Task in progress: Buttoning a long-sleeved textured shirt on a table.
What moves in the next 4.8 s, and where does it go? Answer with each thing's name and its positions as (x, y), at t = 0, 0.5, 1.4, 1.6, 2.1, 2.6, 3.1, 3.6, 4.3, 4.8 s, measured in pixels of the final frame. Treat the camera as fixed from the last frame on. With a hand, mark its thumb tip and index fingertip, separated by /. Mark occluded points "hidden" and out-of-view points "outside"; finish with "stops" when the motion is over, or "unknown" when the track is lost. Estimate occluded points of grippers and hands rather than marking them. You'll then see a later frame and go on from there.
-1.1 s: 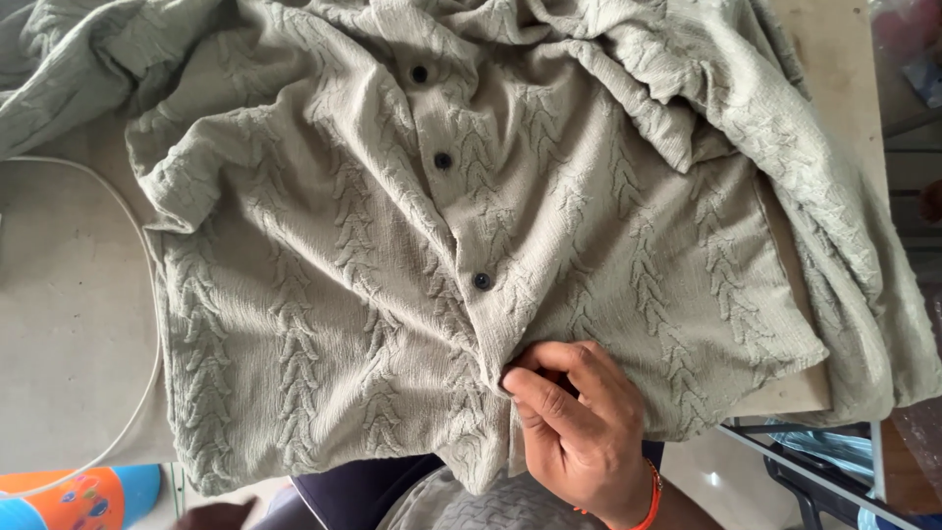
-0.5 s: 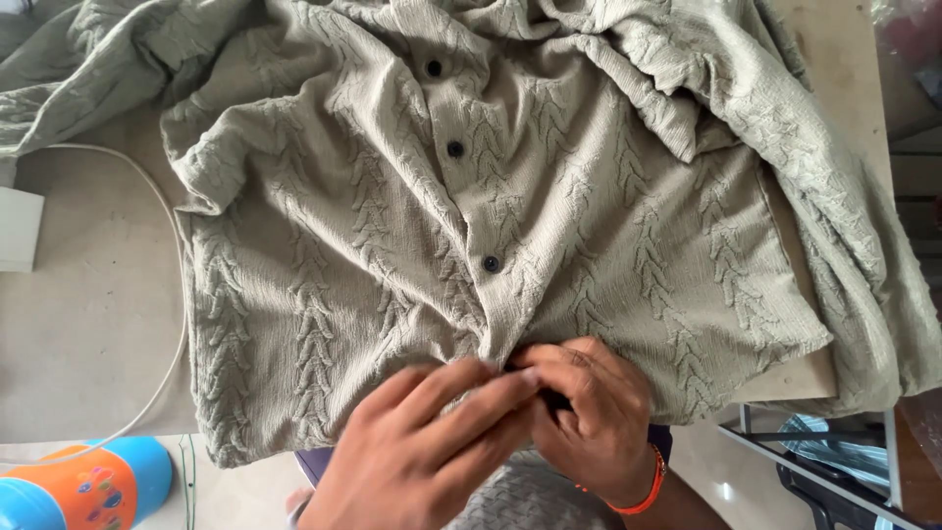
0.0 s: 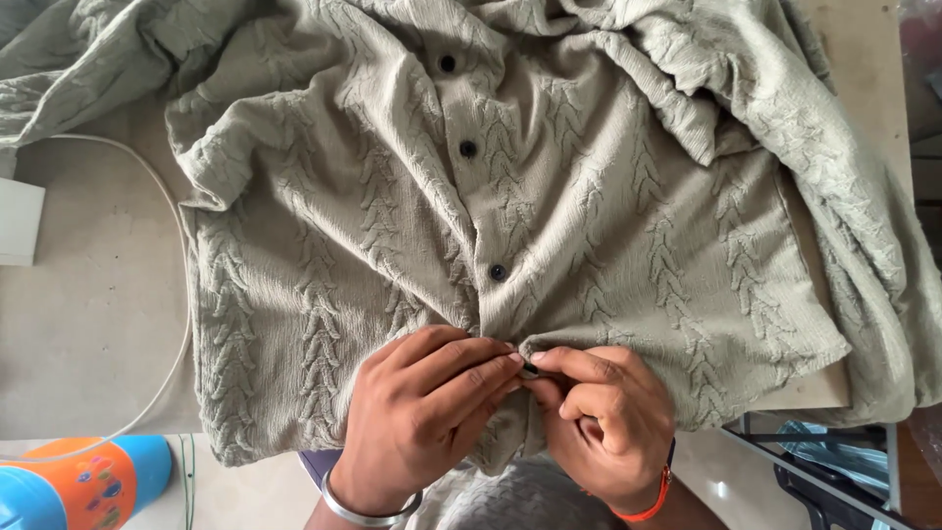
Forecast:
sage green textured long-sleeved shirt: (486, 185) (485, 196) (486, 196) (486, 198) (485, 201) (487, 200) (483, 200) (485, 208) stops
left hand: (510, 389)/(515, 355) (508, 385)/(505, 365) (511, 389)/(508, 368) (512, 384)/(509, 360) (510, 387)/(510, 359) (510, 385)/(511, 358) (509, 394)/(510, 370) (510, 400)/(516, 367) (511, 408)/(515, 371) (487, 388)/(478, 337)
right hand: (533, 369)/(573, 400) (533, 370)/(547, 359) (530, 361)/(546, 361) (530, 363)/(546, 360) (528, 365)/(543, 360) (523, 371)/(540, 352) (531, 363)/(544, 362) (530, 379)/(544, 373) (529, 383)/(536, 380) (542, 403)/(561, 352)

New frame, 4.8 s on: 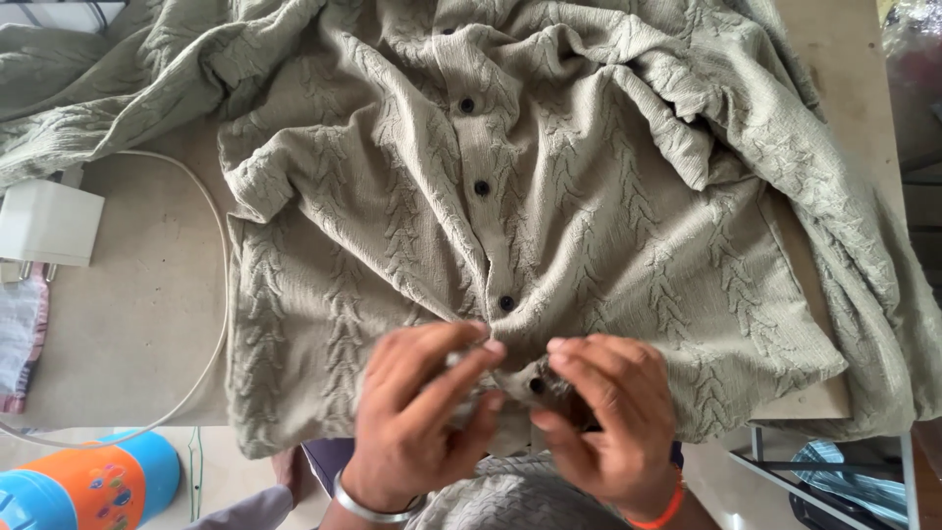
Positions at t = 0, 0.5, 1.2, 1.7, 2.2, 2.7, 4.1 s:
sage green textured long-sleeved shirt: (496, 219) (496, 232) (511, 270) (519, 253) (532, 284) (546, 287) (520, 291)
left hand: (495, 390)/(487, 339) (410, 439)/(335, 359) (352, 518)/(376, 476) (398, 329)/(352, 240) (374, 431)/(318, 342) (363, 226)/(309, 132) (360, 213)/(299, 122)
right hand: (548, 405)/(566, 356) (665, 397)/(698, 322) (781, 513)/(756, 484) (718, 282)/(733, 223) (808, 353)/(817, 338) (792, 239)/(870, 173) (816, 397)/(791, 408)

